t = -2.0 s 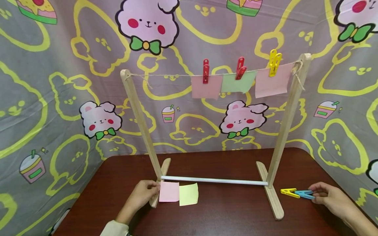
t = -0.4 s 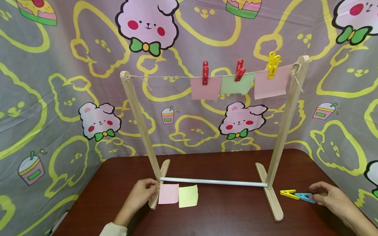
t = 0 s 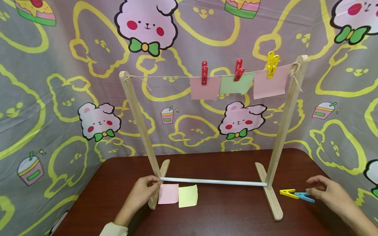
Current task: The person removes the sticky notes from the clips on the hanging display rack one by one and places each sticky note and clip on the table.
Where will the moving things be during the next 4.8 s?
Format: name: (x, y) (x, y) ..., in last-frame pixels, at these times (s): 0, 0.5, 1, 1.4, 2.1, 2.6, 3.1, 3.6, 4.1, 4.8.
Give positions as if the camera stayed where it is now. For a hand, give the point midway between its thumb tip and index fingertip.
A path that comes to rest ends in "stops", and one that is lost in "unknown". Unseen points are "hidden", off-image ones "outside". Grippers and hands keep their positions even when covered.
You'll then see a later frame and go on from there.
left hand: (161, 184) (168, 177) (172, 168) (176, 154) (190, 126) (194, 106) (199, 99) (201, 99) stops
right hand: (307, 186) (300, 173) (294, 160) (288, 152) (269, 137) (258, 131) (250, 122) (240, 108) (228, 84) (210, 67)

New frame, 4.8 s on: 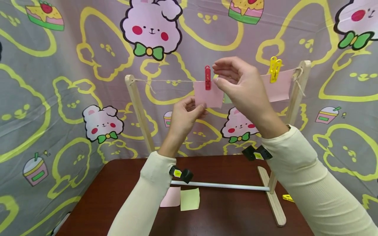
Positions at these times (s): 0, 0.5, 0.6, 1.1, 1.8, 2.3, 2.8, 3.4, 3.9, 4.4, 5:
pink sticky note: (208, 94) (208, 95) (208, 95) (208, 95) (209, 96) (209, 96) (209, 96) (208, 98) (207, 99) (199, 106) (195, 121)
red clothespin: (208, 77) (208, 77) (208, 77) (208, 78) (208, 79) (209, 79) (210, 76) (210, 74) (211, 71) (213, 72) (219, 83)
left hand: (206, 103) (206, 103) (205, 103) (206, 103) (206, 104) (206, 104) (206, 105) (204, 108) (201, 108) (195, 115) (190, 129)
right hand: (214, 71) (209, 67) (208, 67) (206, 69) (207, 72) (208, 73) (210, 69) (211, 66) (213, 63) (216, 65) (222, 78)

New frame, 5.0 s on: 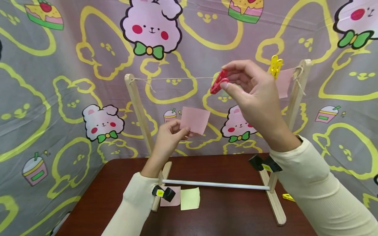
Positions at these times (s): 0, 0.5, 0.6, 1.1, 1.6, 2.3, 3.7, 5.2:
pink sticky note: (195, 120) (193, 129) (192, 132) (187, 142) (182, 157) (177, 187) (178, 212) (177, 212)
red clothespin: (219, 82) (233, 93) (236, 97) (250, 116) (269, 130) (294, 151) (312, 203) (312, 213)
left hand: (190, 128) (185, 136) (184, 138) (179, 148) (173, 159) (170, 187) (171, 207) (171, 202)
right hand: (222, 76) (237, 89) (240, 93) (255, 115) (274, 130) (303, 152) (316, 203) (322, 207)

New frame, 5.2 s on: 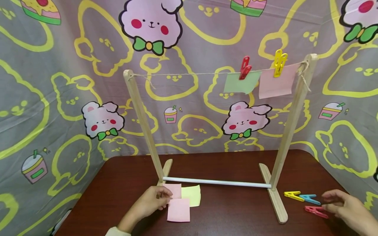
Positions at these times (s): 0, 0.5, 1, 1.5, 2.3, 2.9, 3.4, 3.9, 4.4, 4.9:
left hand: (171, 200) (174, 182) (183, 159) (196, 140) (210, 108) (219, 91) (226, 89) (233, 92) (232, 96) (232, 96)
right hand: (324, 205) (316, 184) (304, 170) (293, 152) (279, 126) (272, 115) (270, 97) (264, 79) (255, 67) (249, 62)

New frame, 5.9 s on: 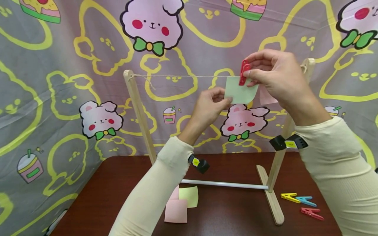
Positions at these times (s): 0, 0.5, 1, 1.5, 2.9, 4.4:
green sticky note: (241, 90) (241, 90) (241, 90) (239, 91) (215, 122) (203, 180)
red clothespin: (245, 73) (244, 72) (245, 68) (246, 65) (274, 64) (315, 139)
left hand: (232, 98) (232, 98) (232, 99) (230, 100) (206, 128) (195, 175)
right hand: (244, 68) (245, 69) (247, 64) (249, 60) (281, 60) (322, 135)

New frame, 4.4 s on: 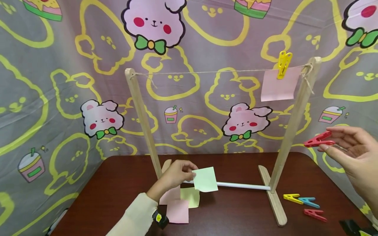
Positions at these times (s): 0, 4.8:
green sticky note: (205, 180) (210, 195)
red clothespin: (319, 140) (328, 209)
left hand: (196, 174) (210, 163)
right hand: (326, 136) (329, 176)

